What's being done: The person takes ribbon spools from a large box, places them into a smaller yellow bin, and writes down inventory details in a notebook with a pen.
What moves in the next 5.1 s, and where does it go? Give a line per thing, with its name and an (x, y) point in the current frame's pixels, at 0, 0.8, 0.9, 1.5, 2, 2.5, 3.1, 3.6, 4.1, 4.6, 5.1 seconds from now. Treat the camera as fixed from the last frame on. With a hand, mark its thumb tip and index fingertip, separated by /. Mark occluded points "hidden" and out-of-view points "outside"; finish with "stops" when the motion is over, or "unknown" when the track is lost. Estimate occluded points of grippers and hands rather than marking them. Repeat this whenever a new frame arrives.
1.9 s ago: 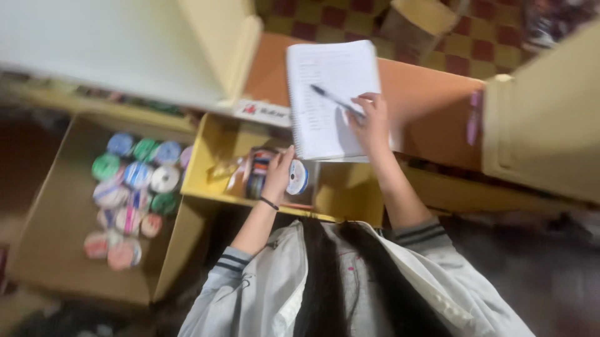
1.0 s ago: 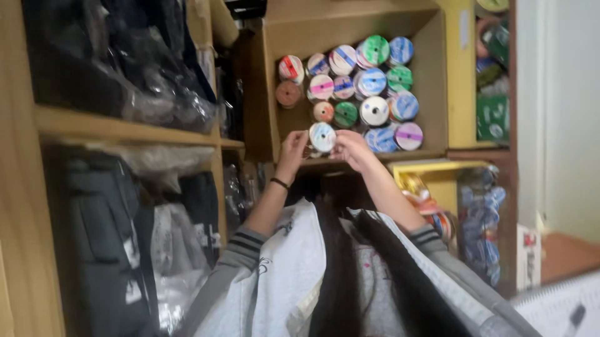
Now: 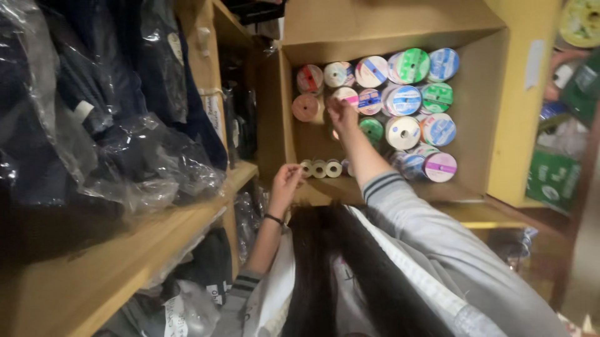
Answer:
thin white ribbon spool with red label: hidden hidden hidden hidden hidden (455, 263) (460, 275) outside outside outside (472, 325)
left hand: (300, 170)/(300, 166) (418, 204)/(418, 205) (436, 232)/(437, 230) (451, 260)/(456, 260) (449, 254)/(450, 258) (437, 253)/(451, 257) (441, 267)/(455, 276) outside outside outside (494, 316)/(497, 326)
right hand: (341, 101)/(341, 99) (421, 240)/(419, 233) (428, 269)/(427, 263) (430, 322)/(430, 315) (433, 299)/(439, 293) (452, 278)/(460, 278) (455, 283)/(464, 285) outside outside outside outside

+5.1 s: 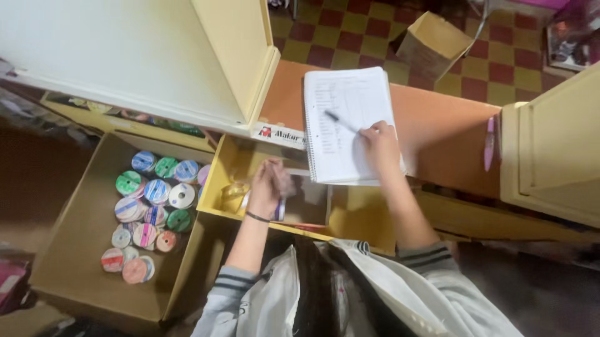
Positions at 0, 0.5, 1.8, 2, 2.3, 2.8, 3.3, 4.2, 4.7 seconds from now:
ballpoint pen with black cap: (349, 126) (372, 94) (338, 123) (335, 121) (324, 124) stops
thin white ribbon spool with red label: (279, 178) (303, 197) (251, 209) (227, 219) (193, 222) (168, 253) (172, 263) (161, 270) (161, 270)
left hand: (269, 161)/(278, 161) (319, 171)/(315, 187) (233, 182)/(256, 178) (198, 199)/(219, 201) (167, 218)/(173, 219) (126, 290)/(123, 289) (119, 291)/(117, 289) (167, 209)/(164, 205) (258, 188)/(261, 174)
right hand: (360, 137)/(361, 130) (349, 99)/(355, 97) (358, 113)/(341, 109) (341, 116)/(331, 105) (172, 236)/(167, 218) (160, 254)/(164, 250) (157, 278)/(168, 274) (193, 214)/(188, 212) (307, 211)/(302, 207)

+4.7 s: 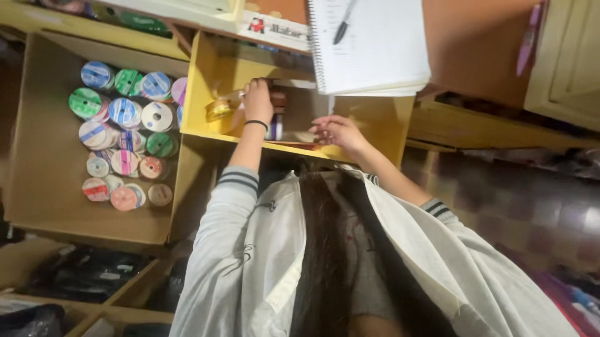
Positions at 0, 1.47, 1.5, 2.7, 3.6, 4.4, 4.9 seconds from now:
ballpoint pen with black cap: (349, 13) (349, 13) (349, 13) outside (387, 22) outside outside
orange ribbon spool with blue label: (277, 96) (285, 100) (284, 100) (292, 108) (315, 120) (245, 121) (245, 123)
left hand: (266, 101)/(267, 83) (271, 106)/(277, 102) (273, 108)/(278, 99) (290, 68)/(299, 78) (320, 85)/(329, 96) (233, 90)/(243, 99) (228, 93)/(238, 105)
right hand: (325, 125)/(318, 121) (294, 106)/(294, 104) (294, 107)/(294, 102) outside (361, 33)/(363, 30) (351, 5)/(354, 3) outside

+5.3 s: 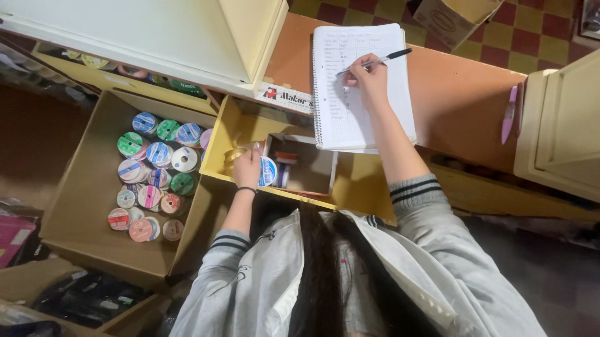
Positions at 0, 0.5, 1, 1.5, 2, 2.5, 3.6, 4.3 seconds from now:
ballpoint pen with black cap: (375, 62) (376, 70) (378, 69) (377, 69) (376, 70) (375, 71) (369, 74) (363, 81)
right hand: (352, 66)/(354, 65) (354, 72)/(355, 71) (356, 73)/(357, 72) (355, 74)/(357, 71) (355, 77)/(357, 77) (354, 79)/(356, 79) (347, 88)/(350, 87) (344, 100)/(347, 98)

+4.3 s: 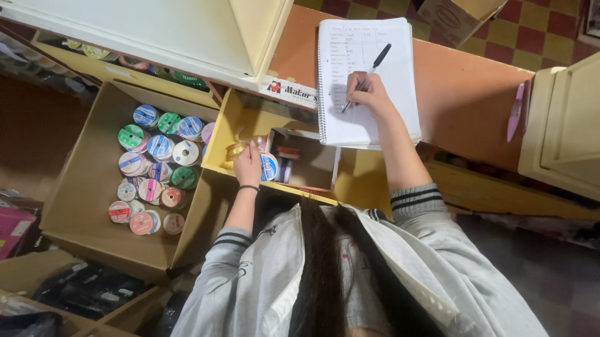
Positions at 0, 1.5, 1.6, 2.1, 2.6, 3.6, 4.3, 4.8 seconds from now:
ballpoint pen with black cap: (367, 78) (384, 44) (383, 44) (385, 48) (353, 83) hidden hidden hidden
orange ribbon spool with blue label: (268, 167) (266, 168) (266, 168) (267, 169) (271, 169) (160, 219) stops
left hand: (253, 142)/(260, 156) (252, 143)/(260, 156) (252, 143)/(260, 157) (252, 144)/(258, 159) (258, 148)/(260, 156) (146, 224)/(145, 227) (176, 212)/(179, 215) (154, 209)/(156, 208)
right hand: (347, 98)/(349, 96) (355, 56)/(357, 54) (355, 57)/(356, 54) (358, 59)/(359, 57) (371, 80)/(360, 56) (171, 214)/(173, 208) (211, 215)/(213, 212) (206, 221)/(204, 220)

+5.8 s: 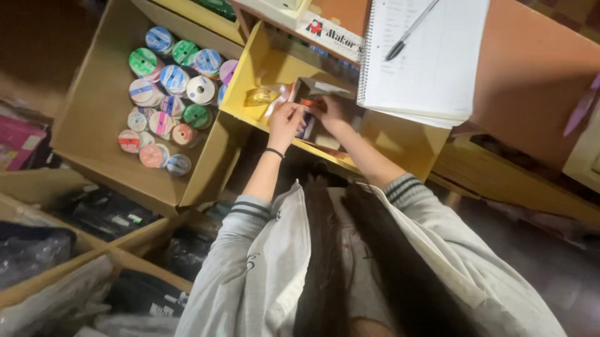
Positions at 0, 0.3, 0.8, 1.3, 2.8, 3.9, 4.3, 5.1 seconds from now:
ballpoint pen with black cap: (413, 27) (413, 27) (413, 27) (413, 27) (426, 75) (425, 66) (424, 40) (424, 69)
orange ribbon spool with white and blue side: (308, 103) (314, 96) (313, 111) (300, 115) (350, 142) stops
left hand: (299, 108)/(303, 108) (298, 116)/(301, 114) (308, 119)/(304, 108) (309, 121)/(307, 110) (365, 148)/(348, 139) stops
right hand: (309, 107)/(317, 97) (316, 103)/(319, 99) (323, 116)/(321, 106) (325, 127)/(322, 117) (402, 68)/(399, 58) (388, 78)/(391, 74) (387, 56)/(390, 52) (386, 78)/(389, 74)

